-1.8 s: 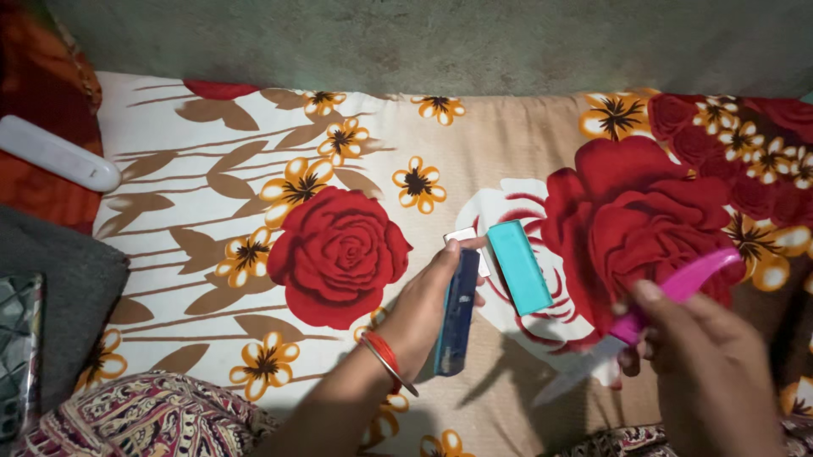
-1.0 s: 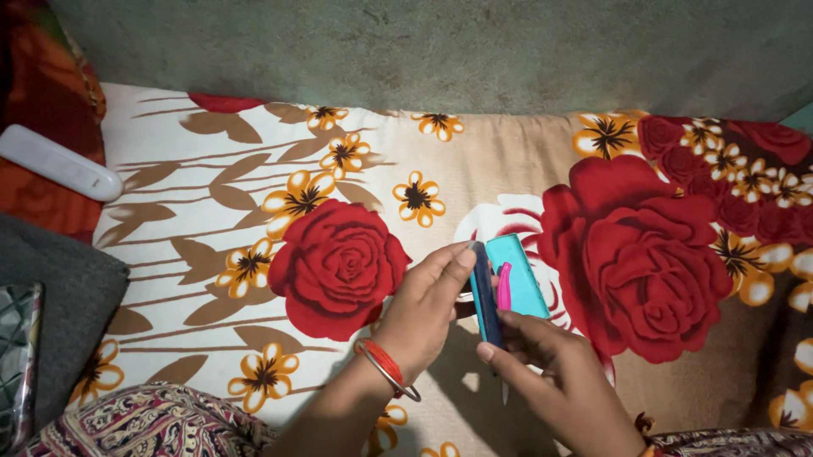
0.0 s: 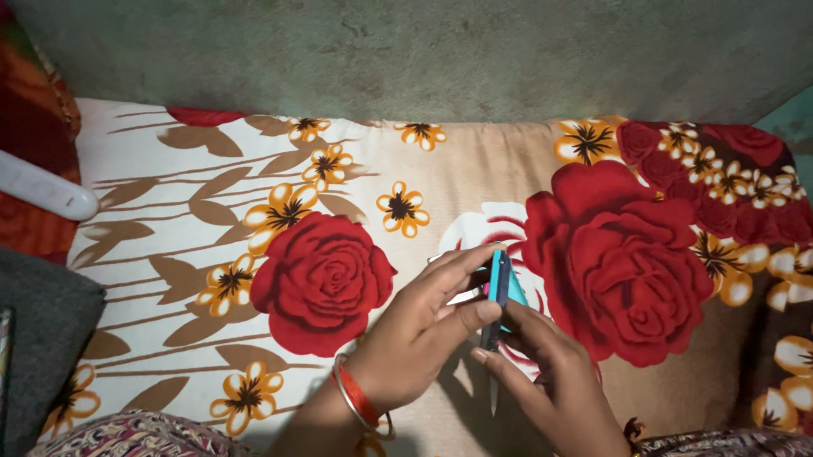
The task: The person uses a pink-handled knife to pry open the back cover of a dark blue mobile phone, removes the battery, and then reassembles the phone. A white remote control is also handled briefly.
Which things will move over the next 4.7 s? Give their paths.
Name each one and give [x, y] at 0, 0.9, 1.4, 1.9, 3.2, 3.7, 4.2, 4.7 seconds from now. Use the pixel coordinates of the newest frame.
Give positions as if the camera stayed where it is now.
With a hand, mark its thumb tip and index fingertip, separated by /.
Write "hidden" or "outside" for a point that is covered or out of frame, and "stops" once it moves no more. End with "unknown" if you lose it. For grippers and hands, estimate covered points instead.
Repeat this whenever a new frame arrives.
dark blue and teal mobile phone: [495, 300] [514, 287] [493, 300] [490, 309] [458, 301] [454, 285] [471, 300] [479, 306]
left hand: [488, 306]/[495, 250] [457, 274]/[480, 249] [462, 281]/[464, 256] [479, 290]/[464, 252] [462, 287]/[441, 243] [454, 273]/[420, 241] [462, 295]/[448, 272] [464, 293]/[457, 277]
right hand: [487, 359]/[499, 300] [521, 329]/[562, 288] [497, 345]/[538, 299] [486, 348]/[526, 310] [508, 348]/[485, 321] [519, 323]/[485, 306] [531, 321]/[496, 302] [515, 333]/[498, 305]

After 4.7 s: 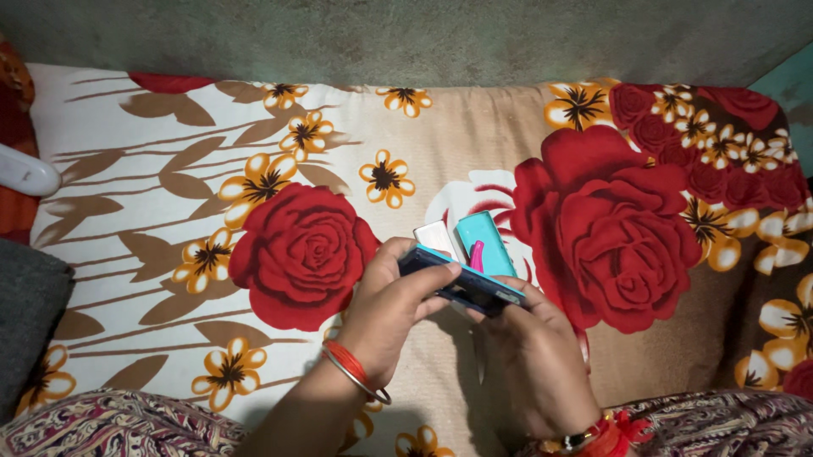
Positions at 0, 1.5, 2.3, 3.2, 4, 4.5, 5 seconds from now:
dark blue and teal mobile phone: [462, 281] [426, 288] [422, 287] [422, 290] [419, 300] [421, 310] [418, 310]
pink-handled knife: [478, 307] [570, 266] [537, 299] [532, 304] [542, 303] [552, 313] [551, 308]
left hand: [446, 267]/[439, 251] [449, 258]/[440, 233] [451, 262]/[437, 239] [453, 267]/[438, 243] [449, 286]/[437, 265] [451, 296]/[440, 276] [447, 292]/[435, 269]
right hand: [499, 307]/[483, 279] [597, 275]/[609, 272] [528, 300]/[555, 305] [514, 301]/[542, 309] [528, 307]/[542, 301] [540, 327]/[540, 319] [526, 309]/[526, 295]

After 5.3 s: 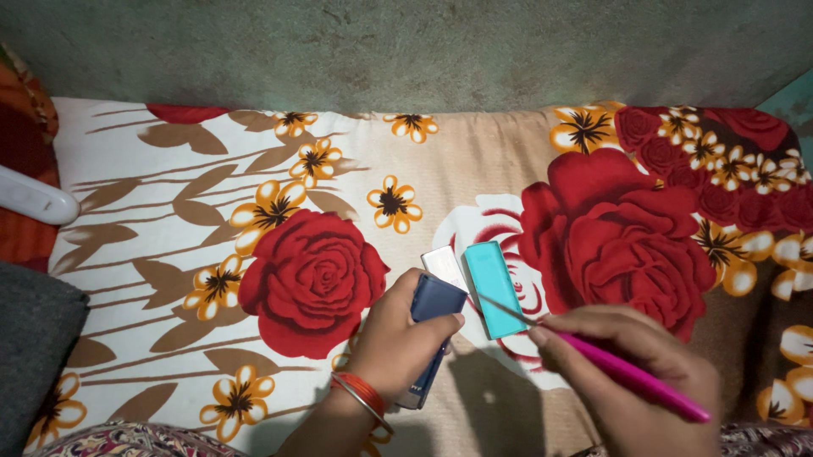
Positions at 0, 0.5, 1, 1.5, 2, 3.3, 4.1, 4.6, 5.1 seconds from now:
pink-handled knife: [572, 343] [580, 320] [574, 328] [569, 330] [548, 342] [544, 338] [542, 348] [545, 359] [542, 374]
left hand: [457, 319]/[446, 298] [457, 316]/[448, 297] [460, 320]/[451, 297] [460, 323]/[452, 304] [455, 327]/[445, 306] [456, 346]/[446, 309] [455, 349]/[444, 313] [455, 361]/[449, 324] [456, 359]/[449, 325]
right hand: [550, 347]/[554, 327] [583, 335]/[596, 313] [569, 335]/[583, 315] [563, 337]/[577, 318] [539, 348]/[549, 325] [551, 351]/[538, 333] [551, 371]/[531, 344] [557, 387]/[536, 358] [539, 398]/[521, 371]

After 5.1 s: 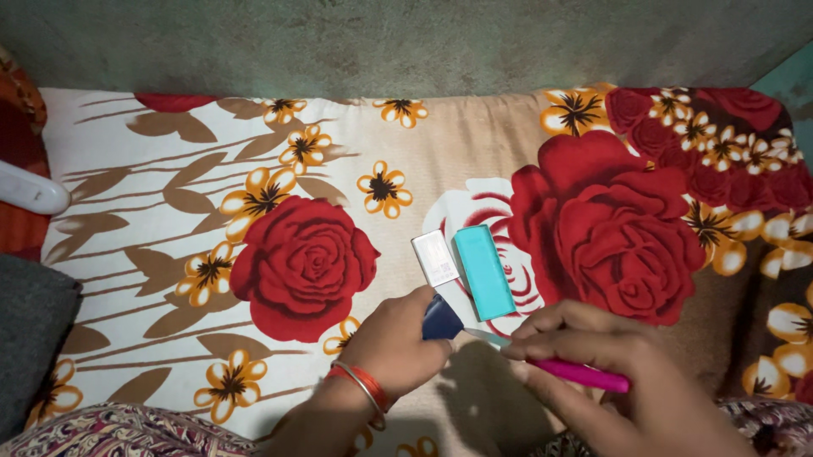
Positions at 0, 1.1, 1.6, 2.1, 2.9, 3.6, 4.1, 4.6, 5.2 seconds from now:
dark blue and teal mobile phone: [428, 335] [419, 330] [417, 329] [415, 327] [408, 327] [400, 320] [408, 304] [425, 321] [439, 297]
pink-handled knife: [533, 357] [529, 344] [520, 354] [519, 338] [524, 341] [514, 345] [587, 281] [543, 262] [507, 267]
left hand: [449, 344]/[442, 310] [440, 336]/[426, 302] [433, 332]/[423, 304] [427, 332]/[416, 305] [433, 320]/[419, 295] [424, 308]/[407, 286] [441, 277]/[429, 257] [453, 287]/[449, 258] [423, 263]/[439, 238]
right hand: [530, 380]/[513, 354] [538, 365]/[533, 334] [520, 373]/[509, 342] [537, 356]/[527, 326] [530, 337]/[530, 312] [506, 364]/[491, 332] [597, 285]/[584, 264] [530, 305]/[547, 252] [493, 314]/[482, 297]

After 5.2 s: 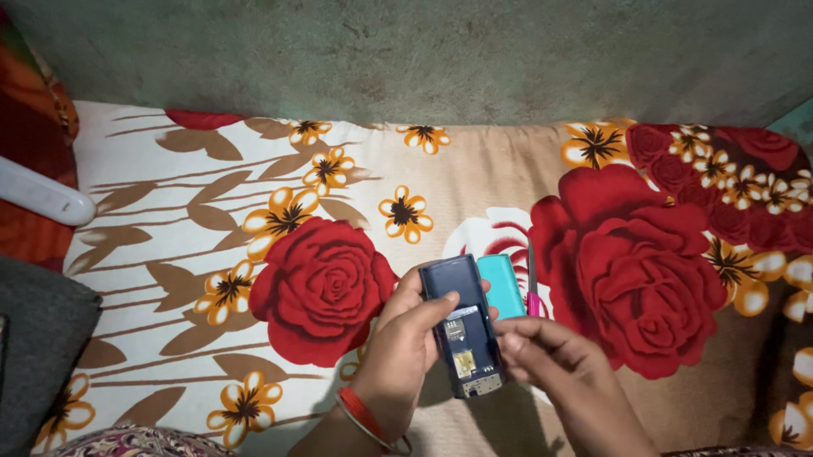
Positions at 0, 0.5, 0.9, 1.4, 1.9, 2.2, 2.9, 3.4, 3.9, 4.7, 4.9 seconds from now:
dark blue and teal mobile phone: [461, 326] [469, 326] [477, 323] [484, 326] [485, 327] [483, 323] [470, 324] [483, 324] [508, 314] [501, 309] [500, 309]
left hand: [449, 292]/[464, 268] [449, 298]/[468, 269] [469, 291]/[478, 269] [482, 307]/[468, 255] [456, 284]/[489, 261] [448, 277]/[492, 274] [425, 263]/[482, 269] [439, 274]/[481, 271] [484, 323]/[488, 268] [481, 322]/[479, 268] [479, 321]/[475, 268]
right hand: [514, 345]/[502, 327] [512, 358]/[501, 327] [518, 350]/[498, 331] [517, 350]/[495, 332] [511, 355]/[496, 332] [513, 353]/[498, 326] [504, 366]/[497, 335] [510, 344]/[504, 322] [514, 342]/[517, 314] [501, 345]/[511, 310] [501, 343]/[508, 309]

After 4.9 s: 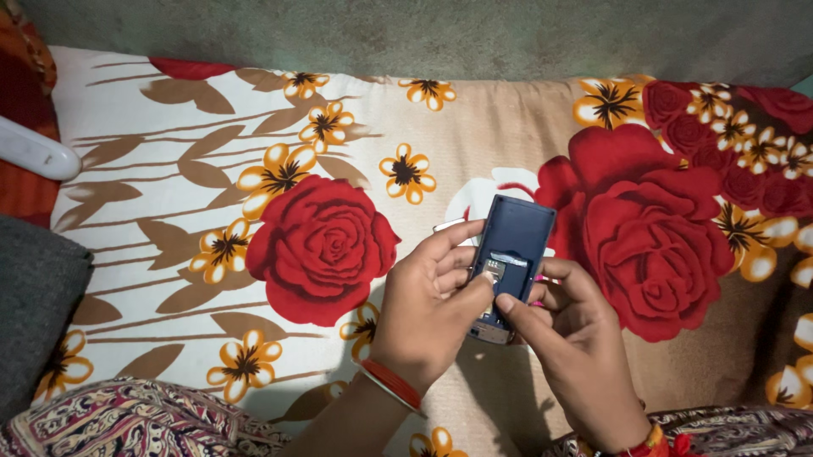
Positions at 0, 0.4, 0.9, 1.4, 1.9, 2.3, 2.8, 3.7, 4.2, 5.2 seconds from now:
dark blue and teal mobile phone: [509, 269] [454, 244] [421, 256] [430, 281] [470, 289] [470, 284] [468, 280] [463, 270] [446, 265] [465, 263]
teal phone back cover: [514, 261] [511, 263] [522, 259] [481, 300] hidden hidden hidden hidden [492, 295] [492, 295]
left hand: [488, 281]/[484, 227] [439, 246]/[431, 209] [401, 213]/[466, 226] [399, 217]/[469, 231] [463, 291]/[474, 252] [458, 309]/[454, 239] [458, 303]/[453, 236] [449, 292]/[446, 232] [418, 246]/[460, 243] [447, 255]/[474, 233]
right hand: [509, 305]/[517, 270] [535, 288]/[522, 269] [512, 300]/[517, 270] [510, 297]/[523, 278] [492, 304]/[462, 303] [489, 302]/[458, 305] [486, 298]/[457, 296] [475, 306]/[453, 290] [471, 328]/[471, 286] [442, 341]/[489, 258]

